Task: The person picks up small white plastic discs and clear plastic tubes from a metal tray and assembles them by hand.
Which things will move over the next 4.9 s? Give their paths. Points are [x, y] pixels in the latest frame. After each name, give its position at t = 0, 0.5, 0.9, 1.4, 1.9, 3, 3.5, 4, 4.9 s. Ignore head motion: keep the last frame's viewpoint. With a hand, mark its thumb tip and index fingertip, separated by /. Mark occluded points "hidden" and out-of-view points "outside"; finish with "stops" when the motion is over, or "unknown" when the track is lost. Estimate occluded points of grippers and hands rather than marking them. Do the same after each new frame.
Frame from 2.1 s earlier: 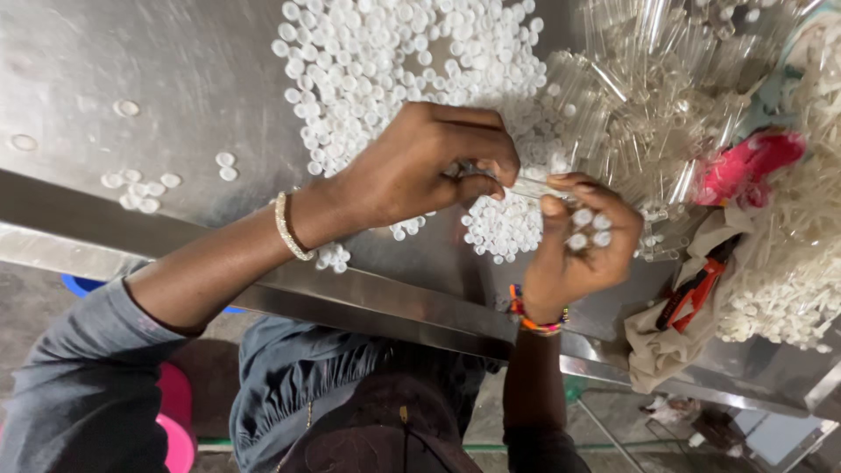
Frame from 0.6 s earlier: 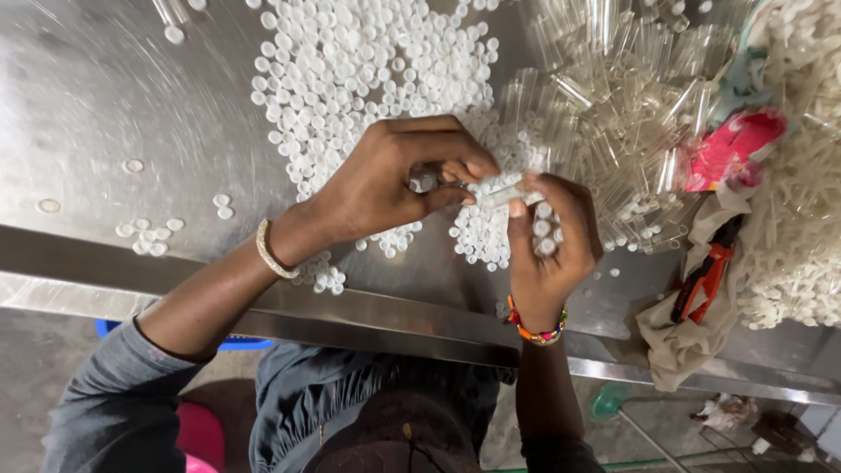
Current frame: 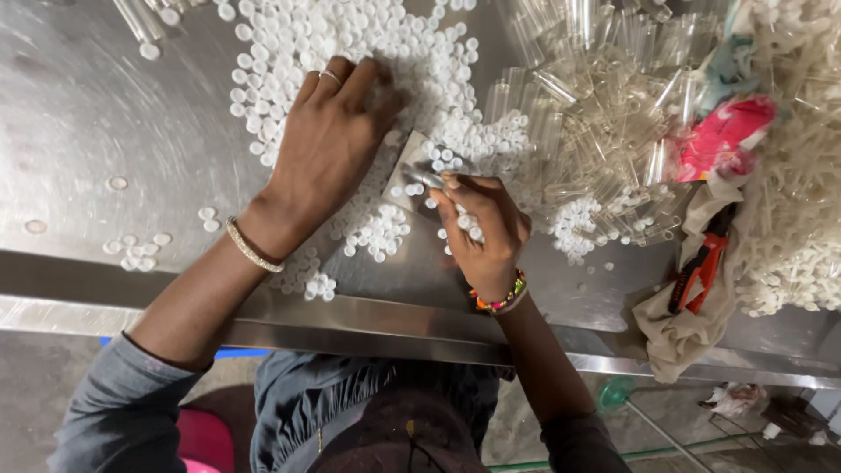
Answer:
bunch of clear tubes with white caps: [468, 221] [509, 98] [524, 206] [475, 226] [545, 85] [490, 220] [534, 238] [545, 233] [540, 245]
left hand: [385, 113]/[400, 94] [431, 151]/[445, 134] [457, 183]/[453, 158] [426, 138]/[428, 117] [447, 157]/[456, 143] [451, 198]/[449, 173] [443, 185]/[445, 166] [452, 183]/[461, 174] [441, 155]/[445, 155]
right hand: [440, 186]/[455, 180] [514, 101]/[506, 67] [494, 177]/[513, 150] [445, 188]/[463, 183] [537, 69]/[548, 45] [452, 192]/[494, 174] [495, 207]/[509, 208] [502, 202]/[524, 198] [489, 215]/[529, 211]

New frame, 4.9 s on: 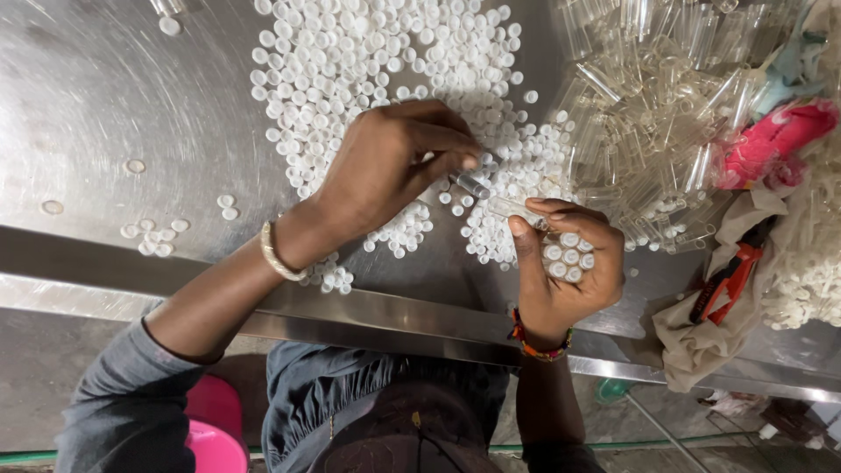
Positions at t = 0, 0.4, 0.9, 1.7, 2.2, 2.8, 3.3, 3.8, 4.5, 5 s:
bunch of clear tubes with white caps: [568, 255] [572, 256] [504, 239] [532, 210] [551, 189] [554, 174] [555, 189] [556, 203] [537, 208] [518, 163]
left hand: [469, 152]/[473, 152] [478, 193]/[486, 183] [407, 75]/[397, 20] [475, 124]/[496, 98] [480, 138]/[476, 117] [424, 50]/[421, 44] [437, 60]/[435, 49] [449, 100]/[449, 83] [462, 151]/[462, 130] [428, 49]/[440, 18]
right hand: [516, 218]/[559, 218] [523, 218]/[564, 220] [458, 203]/[489, 203] outside [514, 154]/[539, 140] [513, 135]/[546, 118] [545, 15]/[533, 4] [514, 171]/[544, 161] [504, 167]/[547, 167] [481, 106]/[521, 98]

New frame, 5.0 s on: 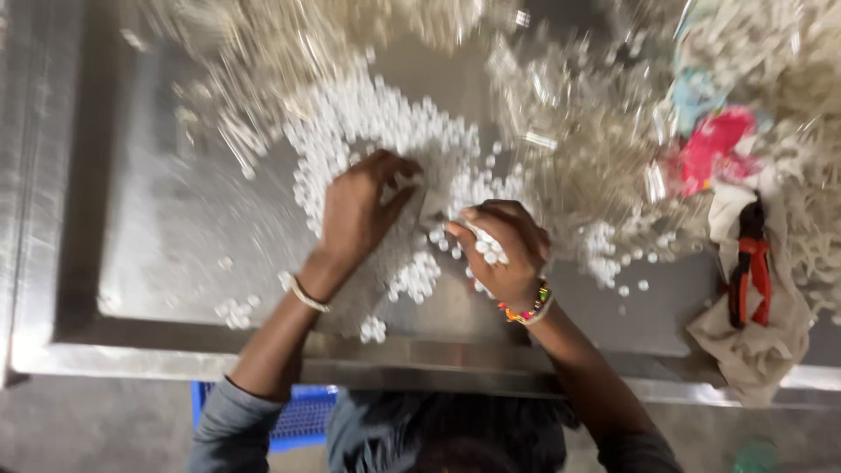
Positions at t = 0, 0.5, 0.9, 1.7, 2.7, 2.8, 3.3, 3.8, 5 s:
left hand: [413, 190]/[415, 171] [408, 174]/[412, 159] [408, 143]/[419, 108] [361, 44]/[386, 24] [401, 164]/[433, 137] [400, 164]/[428, 140] [421, 168]/[424, 158] [453, 203]/[463, 186] [404, 167]/[406, 157]
right hand: [453, 214]/[473, 204] outside [601, 197]/[614, 180] [582, 208]/[590, 193] [514, 189]/[522, 159] [514, 187]/[520, 157] [520, 177]/[533, 169] [501, 196]/[506, 178] [519, 167]/[516, 158]

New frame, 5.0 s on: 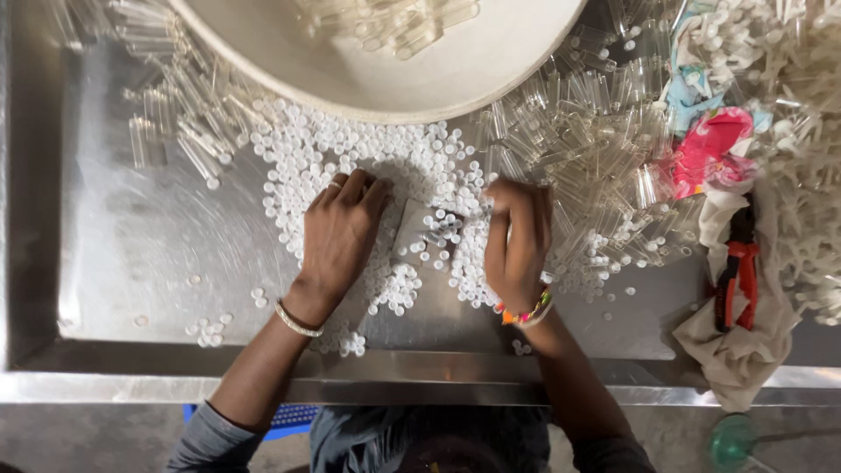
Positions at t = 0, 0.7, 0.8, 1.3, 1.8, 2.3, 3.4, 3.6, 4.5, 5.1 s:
bunch of clear tubes with white caps: hidden hidden hidden hidden hidden hidden [498, 286] [498, 286] [499, 280] [504, 221]
right hand: [499, 207]/[495, 200] [490, 201]/[491, 170] [491, 189]/[495, 164] [506, 198]/[503, 173] [509, 201]/[503, 185] [496, 236]/[476, 200] [466, 259]/[489, 247] [469, 257]/[489, 245] [472, 251]/[493, 249] outside/[293, 457]

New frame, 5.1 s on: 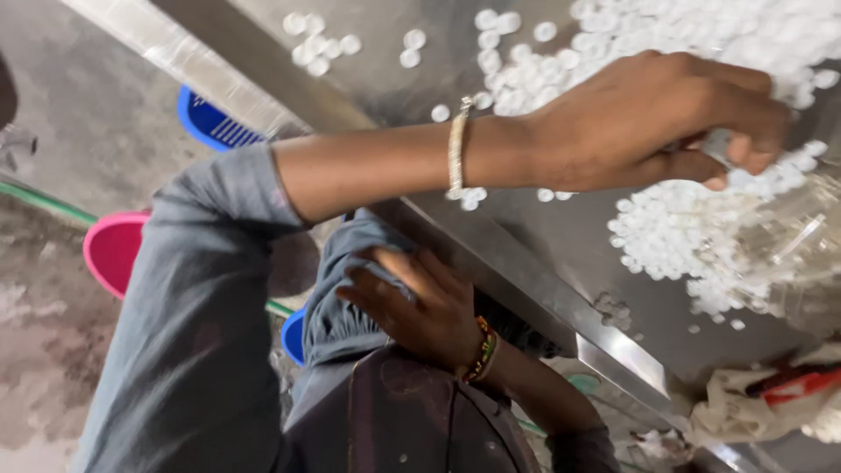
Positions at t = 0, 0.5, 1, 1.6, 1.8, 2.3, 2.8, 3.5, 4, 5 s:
bunch of clear tubes with white caps: outside outside outside [771, 262] outside [791, 270] [778, 229] [754, 281] [802, 167] [743, 240]
left hand: [734, 190]/[757, 171] [764, 190]/[789, 170] [774, 192]/[810, 167] [762, 66]/[777, 54] [774, 98]/[799, 94] [771, 209]/[801, 205] [737, 225]/[779, 176] [733, 77]/[733, 69] [746, 214]/[789, 206] [717, 90]/[717, 82]
right hand: [352, 294]/[364, 273] outside outside [761, 217]/[795, 217] outside [784, 212]/[797, 225] [787, 184]/[794, 215] [749, 242]/[725, 252] [829, 124]/[836, 116] [715, 190]/[736, 213]

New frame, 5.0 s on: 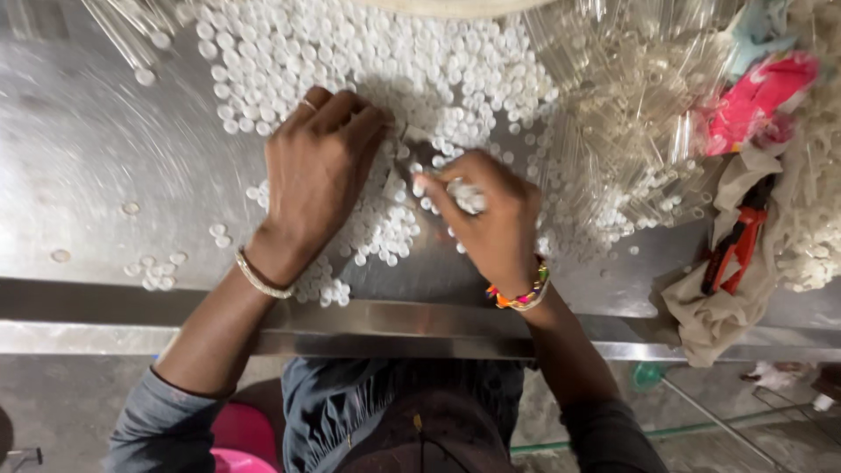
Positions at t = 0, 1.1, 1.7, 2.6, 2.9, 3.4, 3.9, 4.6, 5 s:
bunch of clear tubes with white caps: [468, 197] [443, 195] [574, 117] [460, 195] [449, 202] [541, 26] [478, 55] [452, 206] [542, 164]
left hand: [383, 123]/[380, 119] [396, 168]/[400, 125] [397, 143]/[382, 136] [410, 164]/[402, 146] [383, 121]/[376, 93] [402, 120]/[405, 114] [416, 179]/[426, 172] [358, 134]/[360, 96] [360, 113]/[353, 110]
right hand: [421, 182]/[446, 186] [424, 165]/[443, 183] [553, 87]/[555, 75] [440, 180]/[455, 186] [419, 176]/[438, 186] outside [458, 45]/outside [416, 177]/[436, 172] [502, 130]/[530, 115]

